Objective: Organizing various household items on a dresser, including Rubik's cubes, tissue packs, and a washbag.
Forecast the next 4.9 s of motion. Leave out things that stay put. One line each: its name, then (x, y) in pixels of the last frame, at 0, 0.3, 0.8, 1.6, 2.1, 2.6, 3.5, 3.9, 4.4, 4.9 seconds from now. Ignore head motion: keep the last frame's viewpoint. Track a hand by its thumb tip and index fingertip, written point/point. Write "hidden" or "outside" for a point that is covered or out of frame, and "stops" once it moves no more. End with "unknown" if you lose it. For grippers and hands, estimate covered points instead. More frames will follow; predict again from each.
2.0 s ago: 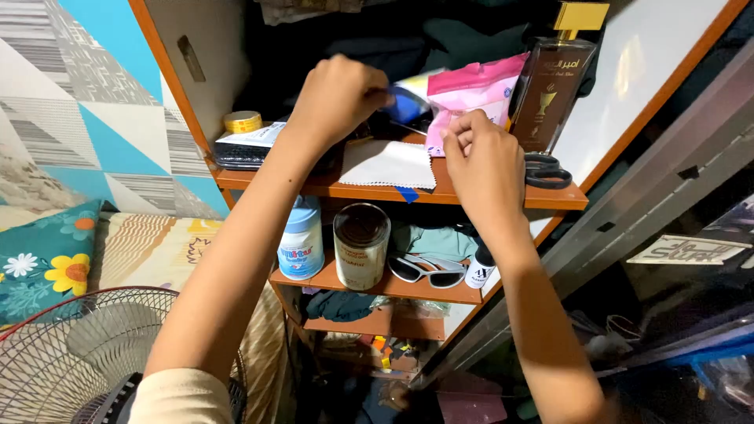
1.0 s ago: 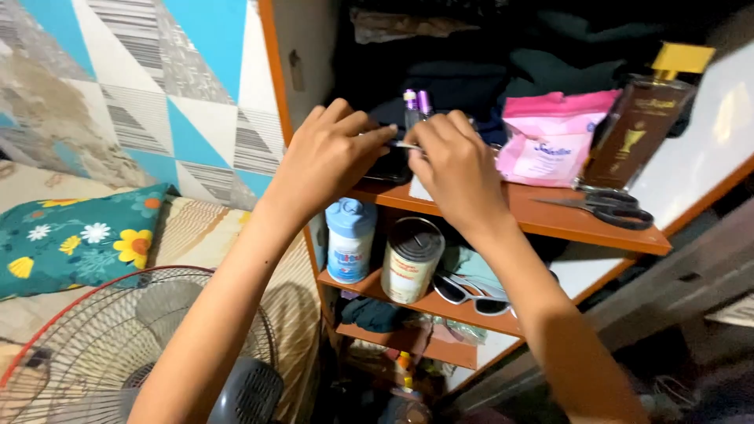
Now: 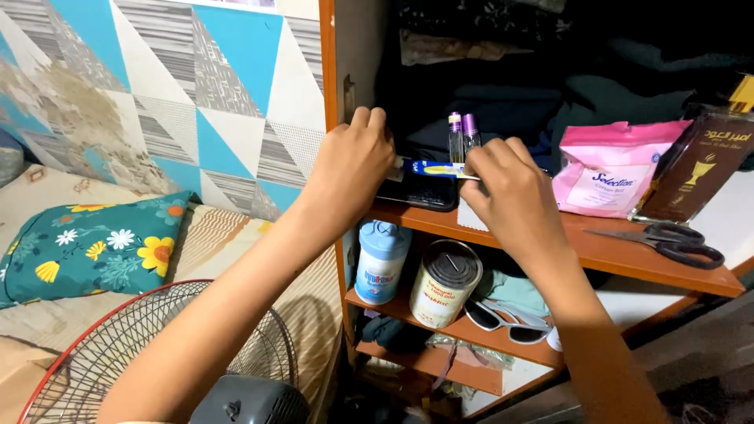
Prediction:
blue and yellow ointment tube: (431, 168) (408, 164) (403, 169) stops
yellow tape roll: hidden (391, 120) (394, 138) (398, 162) stops
pink cotton bud pouch: (613, 170) (613, 170) (613, 170) (613, 170) (613, 170) (629, 175) (472, 103) (404, 114) (383, 101) (393, 115)
left hand: (364, 162)/(369, 141) (364, 144)/(375, 121) (375, 153)/(389, 139) (484, 185)/(485, 177) (527, 184)/(534, 176) (538, 191)/(536, 179) (455, 107)/(454, 91) (403, 104)/(384, 93) (427, 151)/(404, 142) (492, 189)/(506, 177)
right hand: (470, 180)/(475, 174) (423, 195)/(431, 172) (429, 192)/(429, 173) (575, 197)/(574, 186) (583, 210)/(563, 183) (593, 226)/(599, 212) (463, 188)/(455, 164) (440, 148)/(438, 124) (426, 181)/(423, 130) (544, 178)/(536, 173)

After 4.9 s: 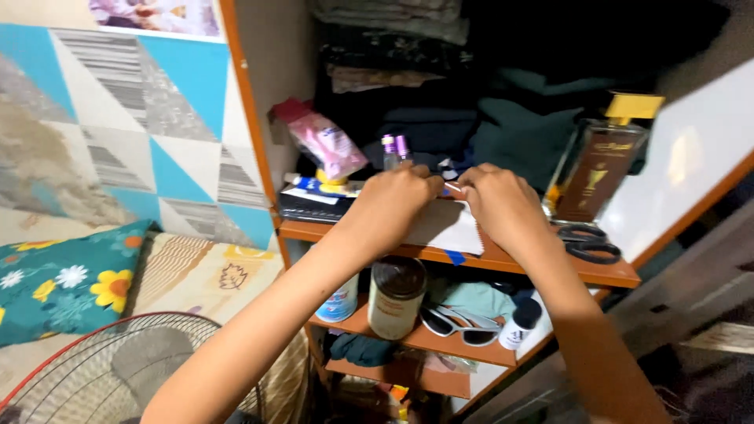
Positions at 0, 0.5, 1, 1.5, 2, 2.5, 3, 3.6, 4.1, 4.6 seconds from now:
gold-capped perfume vial: hidden hidden hidden (482, 158) (435, 170) (431, 168) (413, 167) (420, 177) (416, 167) (410, 154)
purple-capped perfume vial: (403, 150) (403, 150) (403, 150) (403, 150) (404, 158) (406, 166) (401, 165) (400, 159) (399, 151) (399, 151)
left hand: (422, 201)/(433, 189) (453, 191)/(464, 190) (454, 183)/(448, 181) (470, 160)/(456, 155) (421, 162)/(422, 132) (393, 147)/(398, 134) (386, 162)/(388, 146) (398, 161)/(401, 156) (334, 175)/(323, 173) (311, 172)/(296, 159)
right hand: (470, 187)/(464, 182) (492, 200)/(479, 187) (493, 199)/(484, 187) (490, 159)/(490, 143) (451, 190)/(457, 176) (435, 177)/(438, 169) (421, 173)/(428, 170) (430, 173)/(433, 171) (387, 174)/(393, 171) (332, 161)/(343, 138)

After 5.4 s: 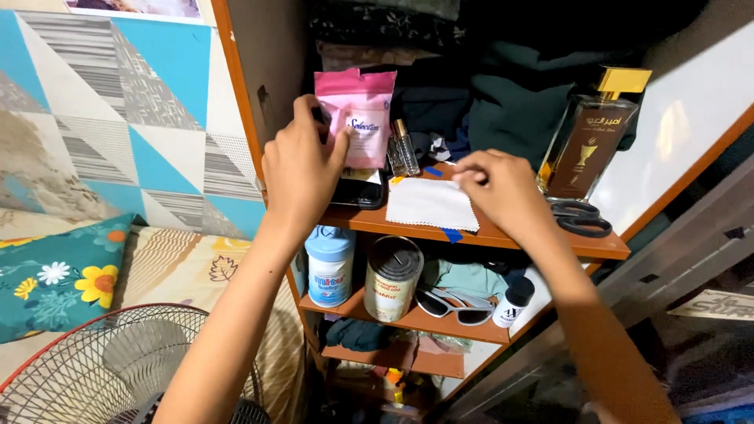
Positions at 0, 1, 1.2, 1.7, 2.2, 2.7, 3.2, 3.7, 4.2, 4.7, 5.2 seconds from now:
pink cotton bud pouch: (358, 118) (346, 113) (346, 113) (346, 113) (346, 113) (346, 113) (340, 124) (368, 108) (504, 150) (513, 156) (506, 157)
left hand: (347, 131)/(319, 105) (436, 165)/(433, 161) (432, 158)/(428, 155) (434, 150)/(429, 148) (436, 162)/(432, 157) (392, 119)/(385, 119) (309, 155)/(297, 157) (334, 151)/(331, 138) (464, 176)/(459, 171) (489, 166)/(469, 149) (472, 176)/(462, 143)
right hand: (457, 178)/(459, 169) (465, 172)/(455, 169) (456, 171)/(449, 170) (477, 170)/(459, 172) (484, 175)/(451, 163) (426, 168)/(426, 162) (366, 148)/(384, 126) (392, 142)/(411, 125) (526, 174)/(544, 168) (530, 181)/(552, 156) (526, 184)/(546, 155)

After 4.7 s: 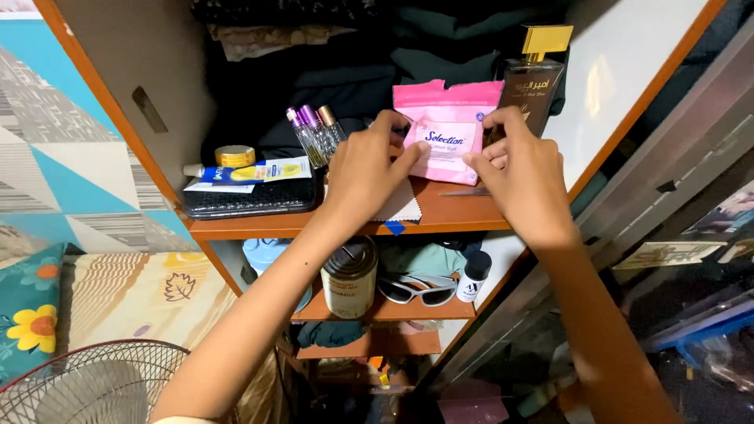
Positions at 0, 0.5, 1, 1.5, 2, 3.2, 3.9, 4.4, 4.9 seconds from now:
yellow tape roll: (234, 157) (234, 157) (234, 157) (234, 157) (223, 170) hidden hidden hidden hidden
gold-capped perfume vial: (332, 127) (332, 127) (332, 127) (332, 127) (332, 127) (342, 131) (336, 129) (338, 133) (340, 141)
purple-capped perfume vial: (317, 133) (317, 133) (317, 133) (317, 133) (317, 133) (329, 130) (323, 128) (332, 140) (338, 156)
purple vial with pale tip: (304, 137) (304, 137) (304, 137) hidden hidden (309, 122) (317, 141) hidden hidden
left hand: (422, 146)/(400, 129) (408, 159)/(392, 123) (396, 148)/(369, 115) (196, 177)/(190, 168) (209, 193)/(199, 187) (325, 145)/(294, 118) (320, 128)/(292, 118) (321, 127)/(289, 116) (314, 130)/(295, 127)
right hand: (466, 157)/(486, 127) (463, 160)/(480, 127) (460, 159)/(483, 131) (260, 163)/(260, 148) (239, 172)/(240, 162) (342, 138)/(356, 121) (338, 162)/(350, 121) (352, 156)/(349, 138) (370, 161)/(358, 143)

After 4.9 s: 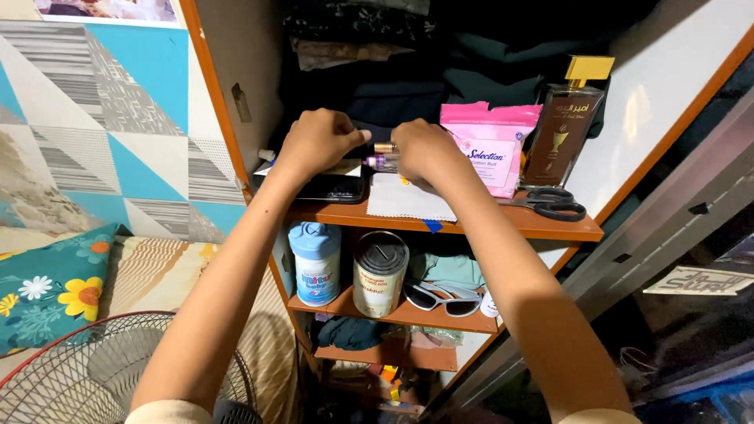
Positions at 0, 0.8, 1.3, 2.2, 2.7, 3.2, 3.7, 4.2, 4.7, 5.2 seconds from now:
gold-capped perfume vial: (388, 148) (391, 150) (391, 148) (387, 158) (395, 159) (403, 161) (403, 161) hidden hidden hidden
purple-capped perfume vial: (384, 163) (388, 168) (388, 168) (383, 169) (388, 171) (398, 174) (398, 174) hidden hidden hidden
left hand: (367, 136)/(350, 132) (374, 167)/(372, 156) (377, 170)/(378, 156) (376, 170)/(370, 145) (368, 158)/(367, 151) (379, 128)/(363, 131) (432, 280)/(411, 281) (436, 314)/(430, 306) (435, 310)/(433, 295) (438, 309)/(435, 292)
right hand: (413, 169)/(403, 152) (395, 148)/(389, 143) (408, 145)/(384, 135) (397, 155)/(386, 149) (409, 154)/(400, 150) (401, 174)/(405, 155) (461, 273)/(462, 263) (462, 322)/(467, 309) (463, 313)/(465, 298) (466, 312)/(471, 299)

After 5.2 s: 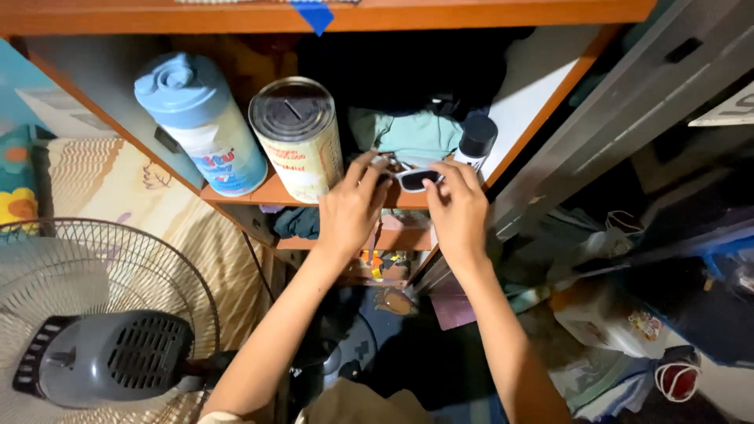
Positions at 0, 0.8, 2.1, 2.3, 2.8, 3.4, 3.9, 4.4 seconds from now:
white-framed sunglasses: (401, 178) (384, 180) stops
white deodorant bottle with black cap: (474, 144) (470, 149) (457, 154) stops
cream tin coin bank: (298, 140) (298, 140) (298, 140) (285, 141) (277, 144) (287, 142) (280, 142) (279, 137)
left hand: (387, 182)/(382, 159) (469, 159)/(456, 133) (282, 186)/(261, 196) (274, 185)/(241, 168) (281, 194)/(248, 168) (277, 195)/(251, 169) (278, 189)/(245, 160) (269, 183)/(249, 162)
right hand: (427, 183)/(432, 165) (458, 198)/(470, 177) (337, 189)/(352, 151) (307, 185)/(331, 136) (284, 178)/(325, 121) (313, 171)/(350, 122) (296, 179)/(332, 120) (301, 171)/(331, 122)

